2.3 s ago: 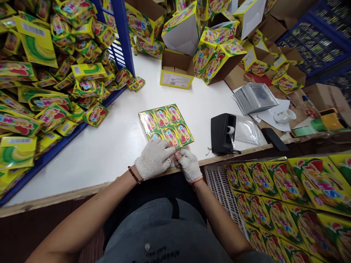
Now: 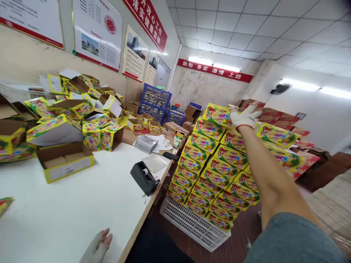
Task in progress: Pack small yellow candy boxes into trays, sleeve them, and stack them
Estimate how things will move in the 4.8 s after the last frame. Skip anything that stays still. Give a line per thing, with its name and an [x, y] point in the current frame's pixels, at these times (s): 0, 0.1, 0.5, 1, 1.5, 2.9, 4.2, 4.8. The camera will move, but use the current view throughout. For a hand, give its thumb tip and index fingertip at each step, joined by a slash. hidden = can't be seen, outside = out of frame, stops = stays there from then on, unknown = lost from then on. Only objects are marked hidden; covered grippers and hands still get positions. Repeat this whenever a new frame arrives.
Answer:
open yellow cardboard tray: [66, 161] [66, 161] [66, 161] [59, 174] [90, 226] outside stops
small yellow candy box: [4, 205] [4, 205] [4, 205] [4, 205] outside outside outside outside
right hand: [226, 110]/[239, 106] [219, 115]/[231, 107] [170, 127]/[175, 117] [57, 187]/[63, 183] [68, 252]/[65, 254] outside outside outside

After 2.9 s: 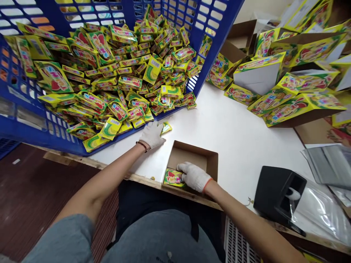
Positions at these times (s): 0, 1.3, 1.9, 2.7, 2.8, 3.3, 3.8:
small yellow candy box: [166, 128] [179, 164] stops
small yellow candy box: hidden [166, 133] [180, 149] [184, 153] stops
small yellow candy box: [118, 110] [118, 110] [118, 110] [128, 125] [129, 123] [194, 172] [199, 190]
small yellow candy box: hidden hidden hidden hidden hidden [128, 129] [118, 128]
left hand: [165, 137]/[162, 127] [169, 134]/[160, 125] [176, 156]/[180, 144] [138, 133]/[130, 125] [134, 131]/[131, 126] [178, 169]/[187, 168] [131, 140]/[124, 130]
right hand: [184, 176]/[179, 174] [179, 152]/[179, 142] [190, 151]/[185, 147] [184, 159]/[177, 153] [186, 155]/[179, 148] [191, 162]/[184, 160] [197, 183]/[194, 180]

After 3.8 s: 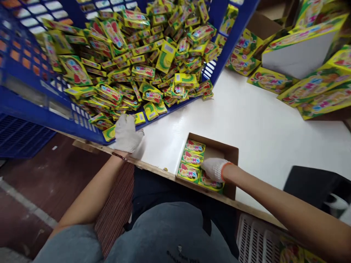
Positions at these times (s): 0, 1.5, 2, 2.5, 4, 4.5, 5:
small yellow candy box: [129, 118] [208, 164] [213, 164] [213, 164] [213, 164] hidden hidden
small yellow candy box: [139, 118] [140, 118] [204, 144] [216, 152] [212, 151] stops
small yellow candy box: hidden [151, 96] [151, 96] [151, 96] [151, 101] [205, 158] [186, 171]
left hand: [143, 130]/[136, 120] [143, 124]/[140, 118] [205, 139]/[202, 146] [214, 177]/[207, 171] [156, 116]/[157, 116] [145, 131]/[141, 128] [152, 132]/[152, 133]
right hand: [208, 176]/[206, 172] [210, 163]/[207, 158] [209, 147]/[206, 146] [220, 153]/[218, 149] [213, 155]/[205, 148] [219, 161]/[206, 148] [195, 172]/[193, 171]

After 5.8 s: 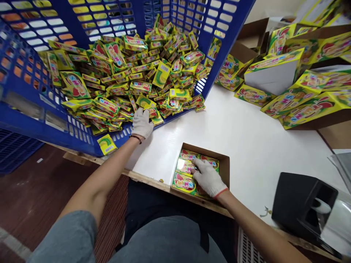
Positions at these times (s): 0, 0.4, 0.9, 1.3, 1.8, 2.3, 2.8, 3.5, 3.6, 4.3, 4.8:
small yellow candy box: [152, 113] [167, 120] [191, 154] [186, 153] [191, 154] stops
small yellow candy box: hidden hidden [160, 117] [160, 115] [213, 173] [202, 189] [210, 190] stops
small yellow candy box: hidden hidden hidden hidden hidden hidden [153, 113] [210, 173] stops
small yellow candy box: hidden hidden hidden hidden hidden hidden hidden hidden hidden [219, 124] [209, 159]
left hand: [154, 123]/[151, 113] [178, 130]/[169, 121] [166, 127]/[163, 119] [161, 120]/[159, 118] [192, 150]/[192, 142] [153, 110]/[152, 103] [152, 116]/[153, 113] [177, 121]/[174, 110] [175, 110]/[169, 99] [213, 132]/[207, 126] [212, 198]/[206, 182]
right hand: [194, 169]/[192, 164] [194, 160]/[194, 148] [200, 157]/[196, 153] [196, 160]/[191, 156] [210, 167]/[206, 167] [207, 189]/[202, 181] [201, 167]/[200, 169] [215, 175]/[209, 170] [211, 173]/[206, 167] [220, 132]/[216, 126] [218, 160]/[214, 159]

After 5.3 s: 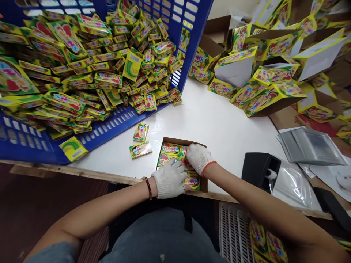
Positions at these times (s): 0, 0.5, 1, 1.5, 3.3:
small yellow candy box: [140, 150] [143, 149] [174, 149] [164, 176] [164, 178]
small yellow candy box: [141, 132] [141, 132] [139, 130] [149, 136] [166, 163]
left hand: [192, 188]/[184, 177] [142, 155]/[140, 147] [154, 143]/[147, 133] [147, 146]/[138, 131] [167, 145]/[172, 138]
right hand: [192, 153]/[190, 152] [189, 160]/[185, 159] [177, 156]/[173, 151] [169, 171]/[168, 175] unknown

